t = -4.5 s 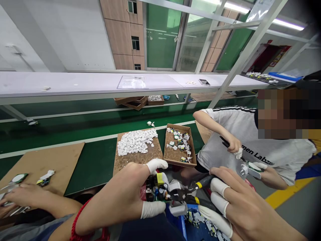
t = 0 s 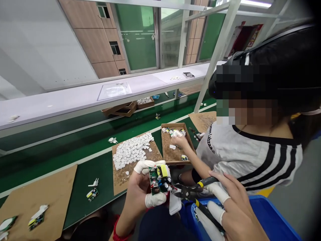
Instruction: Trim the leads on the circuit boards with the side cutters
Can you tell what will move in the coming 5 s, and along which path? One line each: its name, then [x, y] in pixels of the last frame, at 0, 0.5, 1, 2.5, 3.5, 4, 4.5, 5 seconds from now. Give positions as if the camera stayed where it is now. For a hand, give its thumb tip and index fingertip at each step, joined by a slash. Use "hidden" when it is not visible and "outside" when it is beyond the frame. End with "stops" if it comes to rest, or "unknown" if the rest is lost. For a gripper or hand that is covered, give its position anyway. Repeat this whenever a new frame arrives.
black and yellow side cutters: [198, 193] [203, 190] [207, 191] [207, 201] [225, 202] [234, 201] [203, 193] [206, 184]
green circuit board with white plug: [160, 179] [172, 175] [176, 175] [170, 183] [177, 191] [173, 193] [182, 184] [175, 184]
left hand: [166, 201]/[155, 166] [177, 186]/[167, 164] [183, 186]/[170, 165] [185, 199]/[163, 174] [189, 222]/[169, 176] [169, 217]/[170, 177] [175, 178]/[185, 179] [183, 191]/[186, 180]
right hand: [210, 206]/[212, 223] [215, 205]/[219, 225] [215, 203]/[222, 221] [212, 214]/[215, 223] [226, 217]/[222, 218] [242, 223]/[237, 222] [200, 197]/[196, 208] [209, 191]/[212, 217]

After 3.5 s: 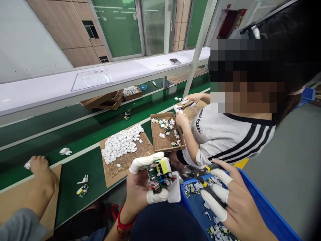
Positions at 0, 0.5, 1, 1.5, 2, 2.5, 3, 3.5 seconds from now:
black and yellow side cutters: [205, 178] [211, 175] [186, 173] [189, 165] [191, 169] [191, 181] [194, 182] [194, 180]
green circuit board with white plug: [160, 175] [158, 178] [167, 169] [161, 170] [160, 171] [159, 179] [162, 176] [164, 176]
left hand: [171, 200]/[152, 163] [153, 200]/[155, 164] [160, 164]/[171, 163] [168, 175]/[172, 165] [155, 159]/[170, 164] [153, 163]/[173, 168] [157, 160]/[176, 169] [158, 162]/[175, 170]
right hand: [205, 190]/[202, 191] [217, 192]/[213, 193] [183, 178]/[180, 187] [191, 171]/[194, 192] [190, 179]/[191, 179] [203, 193]/[204, 199] [209, 196]/[211, 201] [206, 188]/[206, 197]

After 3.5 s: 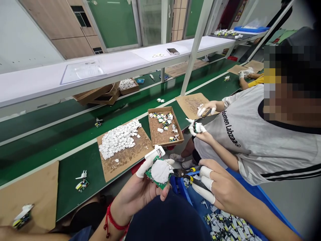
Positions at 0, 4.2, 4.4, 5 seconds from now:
black and yellow side cutters: [191, 175] hidden hidden [205, 194]
green circuit board with white plug: hidden [165, 130] [166, 129] [177, 147]
left hand: [154, 158]/[171, 166] [168, 131]/[166, 127] [168, 133]/[164, 121] [175, 145]/[176, 133]
right hand: [203, 182]/[203, 191] [183, 128]/[181, 126] [180, 128]/[177, 128] [201, 191]/[198, 183]

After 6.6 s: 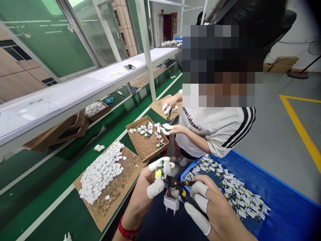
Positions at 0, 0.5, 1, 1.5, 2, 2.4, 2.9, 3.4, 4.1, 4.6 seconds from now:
black and yellow side cutters: [184, 187] [203, 198] [232, 198] [234, 197] [281, 210] [261, 203] [239, 198] [234, 192] [232, 196] [229, 194]
green circuit board with white plug: [165, 176] [188, 178] [217, 181] [220, 177] [221, 171] [214, 167] [202, 168] [212, 178] [199, 169] [204, 171]
left hand: [168, 179]/[170, 159] [191, 181]/[193, 165] [220, 179]/[219, 179] [234, 185]/[228, 169] [227, 183]/[223, 162] [213, 156]/[217, 164] [199, 159]/[204, 159] [213, 168]/[216, 172] [194, 162]/[204, 159] [200, 170]/[207, 167]
right hand: [189, 200]/[190, 205] [210, 212]/[214, 223] [239, 212]/[238, 213] [239, 208]/[236, 221] [271, 212]/[265, 217] [264, 213]/[251, 230] [241, 209]/[230, 216] [230, 199]/[227, 210] [234, 209]/[227, 208] [229, 205]/[223, 201]

